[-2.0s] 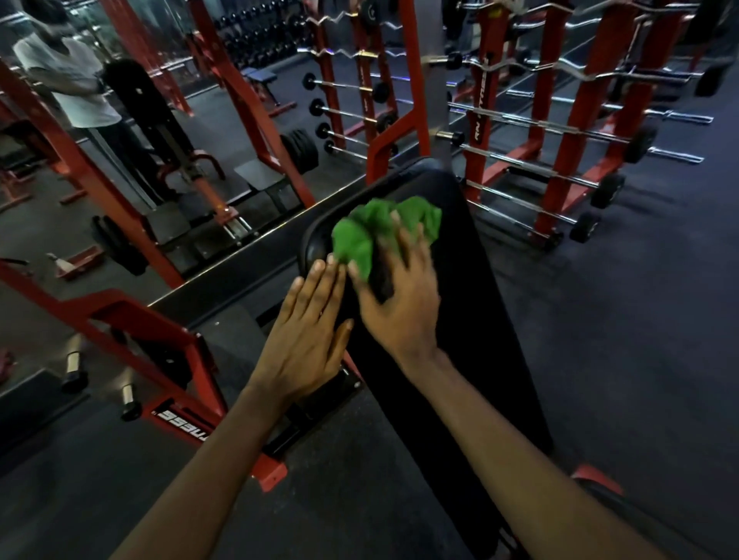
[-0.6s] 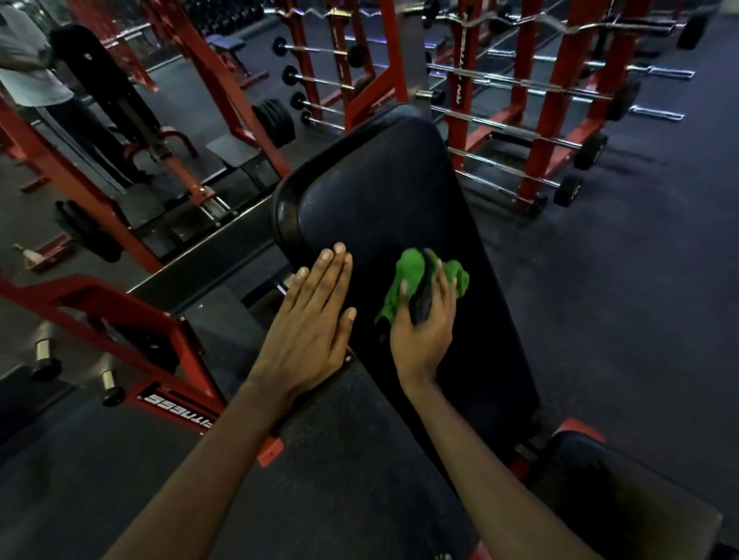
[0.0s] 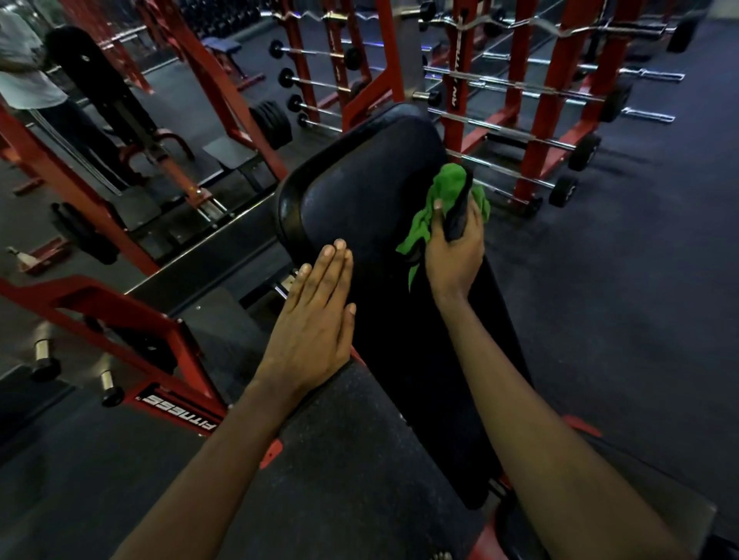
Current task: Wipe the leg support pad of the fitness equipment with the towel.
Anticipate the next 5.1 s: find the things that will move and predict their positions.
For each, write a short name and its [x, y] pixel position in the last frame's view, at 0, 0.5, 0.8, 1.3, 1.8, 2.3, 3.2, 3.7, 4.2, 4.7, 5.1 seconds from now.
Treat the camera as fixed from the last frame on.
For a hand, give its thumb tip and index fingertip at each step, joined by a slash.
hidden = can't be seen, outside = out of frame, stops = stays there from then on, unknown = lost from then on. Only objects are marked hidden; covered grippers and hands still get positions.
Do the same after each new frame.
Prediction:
green and dark gray towel: [446, 216] [464, 236] [467, 236] [458, 302] [440, 216] [397, 266] [459, 260] [450, 325] [458, 348] [448, 345] [441, 350]
left hand: [348, 301]/[341, 249] [353, 303]/[344, 249] [352, 305]/[343, 254] [350, 304]/[344, 255] [353, 305]/[344, 256] [348, 308]/[346, 258] [348, 305]/[345, 257] [357, 322]/[357, 275] [375, 333]/[376, 290] [382, 320]/[389, 283] [382, 321]/[387, 283]
right hand: [435, 206]/[454, 192] [456, 249]/[479, 228] [464, 226]/[477, 224] [443, 301]/[473, 280] [428, 212]/[445, 189] [370, 295]/[392, 262] [454, 247]/[477, 231] [436, 310]/[458, 295] [450, 343]/[470, 322] [442, 338]/[452, 319] [433, 358]/[446, 336]

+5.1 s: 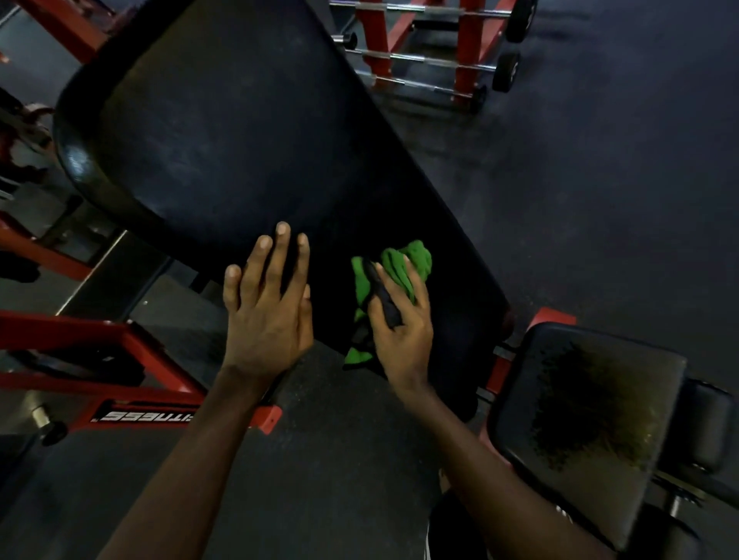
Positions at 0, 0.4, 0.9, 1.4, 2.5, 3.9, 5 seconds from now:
green and dark gray towel: [387, 291] [365, 285] [396, 282] [422, 221] [461, 281] [452, 275] [453, 326]
left hand: [300, 280]/[290, 231] [301, 280]/[292, 232] [305, 282]/[298, 232] [348, 285]/[364, 239] [360, 275]/[362, 231] [393, 285]/[399, 245] [425, 297]/[440, 263]
right hand: [380, 303]/[389, 273] [353, 295]/[363, 266] [384, 280]/[397, 256] [406, 209]/[420, 189] [456, 276]/[466, 262] [449, 276]/[457, 256] [441, 327]/[452, 312]

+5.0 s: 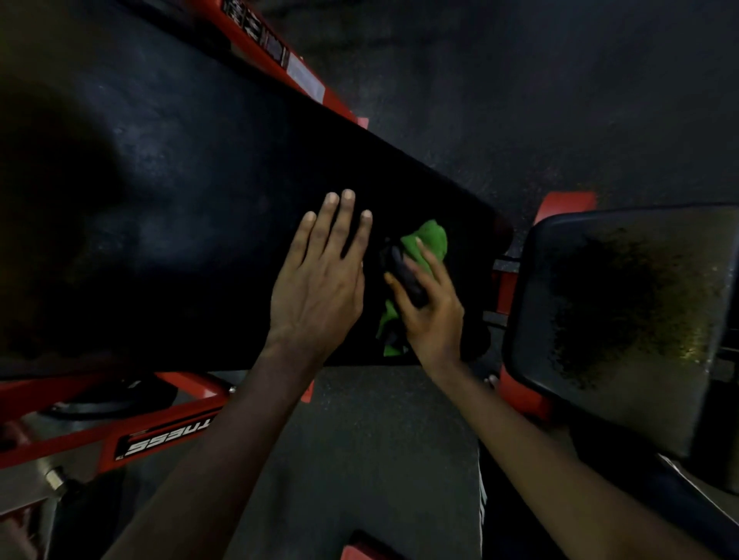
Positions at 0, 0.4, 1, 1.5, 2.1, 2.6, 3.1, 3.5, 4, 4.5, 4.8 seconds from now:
green and dark gray towel: [411, 275] [444, 312] [412, 179] [406, 165] [437, 183] [465, 217] [469, 315] [446, 304] [445, 206] [473, 259] [460, 329]
left hand: [352, 257]/[356, 205] [365, 257]/[361, 209] [370, 258]/[367, 208] [372, 257]/[368, 209] [370, 255]/[369, 207] [371, 256]/[367, 208] [407, 268]/[404, 227] [409, 288]/[413, 243] [415, 283]/[415, 240] stops
right hand: [395, 282]/[407, 258] [428, 300]/[436, 287] [407, 175]/[416, 159] [398, 161]/[405, 144] [427, 175]/[434, 165] [453, 203]/[460, 196] [465, 299]/[472, 292] [434, 305]/[442, 280] [439, 201]/[444, 183] [467, 251]/[473, 238] [454, 321]/[460, 306]

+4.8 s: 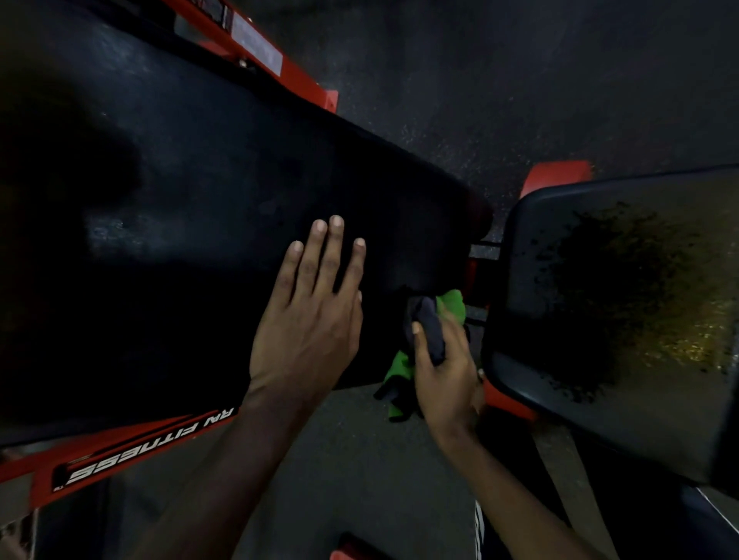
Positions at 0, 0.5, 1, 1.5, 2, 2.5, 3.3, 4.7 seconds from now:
green and dark gray towel: [424, 338] [444, 267] [420, 155] [445, 185] [487, 218] [604, 233] [565, 220] [627, 186]
left hand: [355, 286]/[351, 228] [361, 288]/[354, 233] [400, 244]/[396, 182] [420, 250]/[411, 183] [434, 241]/[428, 182] [537, 311]/[508, 279] [534, 329]/[503, 298] [584, 277]/[560, 242]
right hand: [415, 328]/[424, 308] [448, 235]/[449, 235] [408, 160]/[421, 140] [430, 176]/[444, 157] [493, 196]/[500, 193] [569, 257]/[569, 216] [526, 256]/[527, 231] [588, 217]/[579, 189]

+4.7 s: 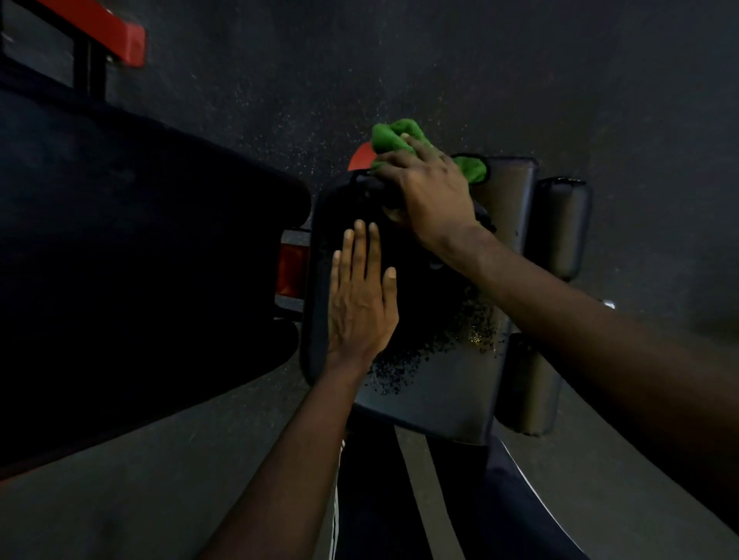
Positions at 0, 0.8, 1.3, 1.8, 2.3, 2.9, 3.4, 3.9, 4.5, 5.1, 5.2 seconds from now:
green and dark gray towel: [418, 173] [530, 227] [527, 222] [487, 320] [488, 332] [461, 379] [472, 406] [483, 404] [468, 395] [450, 401] [431, 396]
left hand: [386, 269]/[365, 232] [411, 253]/[405, 209] [414, 250]/[408, 205] [414, 251]/[409, 206] [415, 253]/[410, 206] [418, 253]/[410, 206] [429, 303]/[440, 258] [427, 305]/[439, 263] [427, 304]/[438, 262] [353, 344]/[341, 302] [347, 353]/[335, 311]
right hand: [387, 205]/[379, 174] [494, 222]/[504, 194] [494, 202]/[524, 168] [445, 323]/[500, 280] [446, 345]/[489, 308] [427, 380]/[459, 346] [429, 400]/[477, 372] [457, 392]/[501, 370] [429, 385]/[464, 359] [420, 425]/[431, 384] [403, 423]/[406, 380]

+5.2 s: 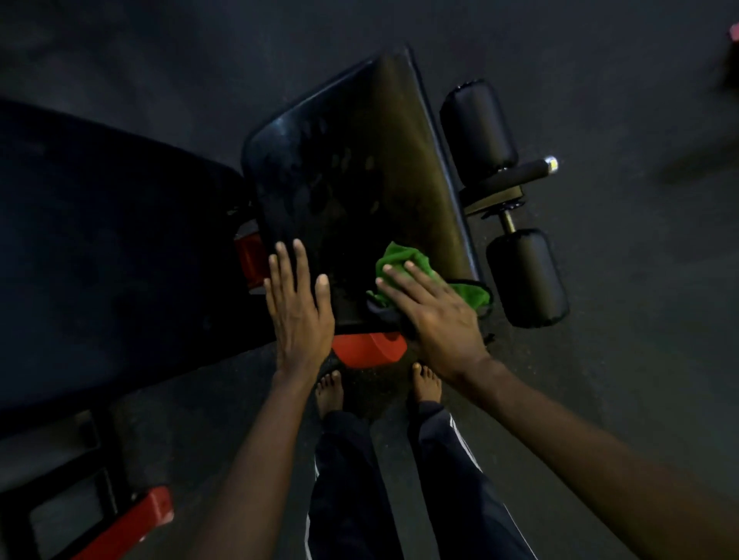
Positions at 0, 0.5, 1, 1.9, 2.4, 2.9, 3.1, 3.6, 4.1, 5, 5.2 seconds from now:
green and dark gray towel: [416, 285] [392, 218] [336, 177] [289, 199] [282, 233] [265, 192] [286, 235] [280, 215] [289, 157] [325, 303] [339, 318]
left hand: [320, 278]/[293, 246] [317, 278]/[293, 247] [316, 278]/[292, 247] [317, 282]/[287, 257] [306, 302]/[277, 284] [307, 313]/[278, 292] [303, 316]/[278, 292] [306, 315]/[279, 292] [295, 316]/[276, 289] [296, 216]/[280, 177] [299, 221]/[281, 180]
right hand: [405, 327]/[385, 277] [378, 235]/[358, 187] [322, 205]/[292, 163] [284, 231]/[256, 206] [279, 267]/[256, 252] [253, 231]/[242, 208] [288, 270]/[261, 250] [284, 248]/[255, 220] [289, 191]/[266, 154] [310, 347]/[285, 332] [350, 340]/[306, 320]

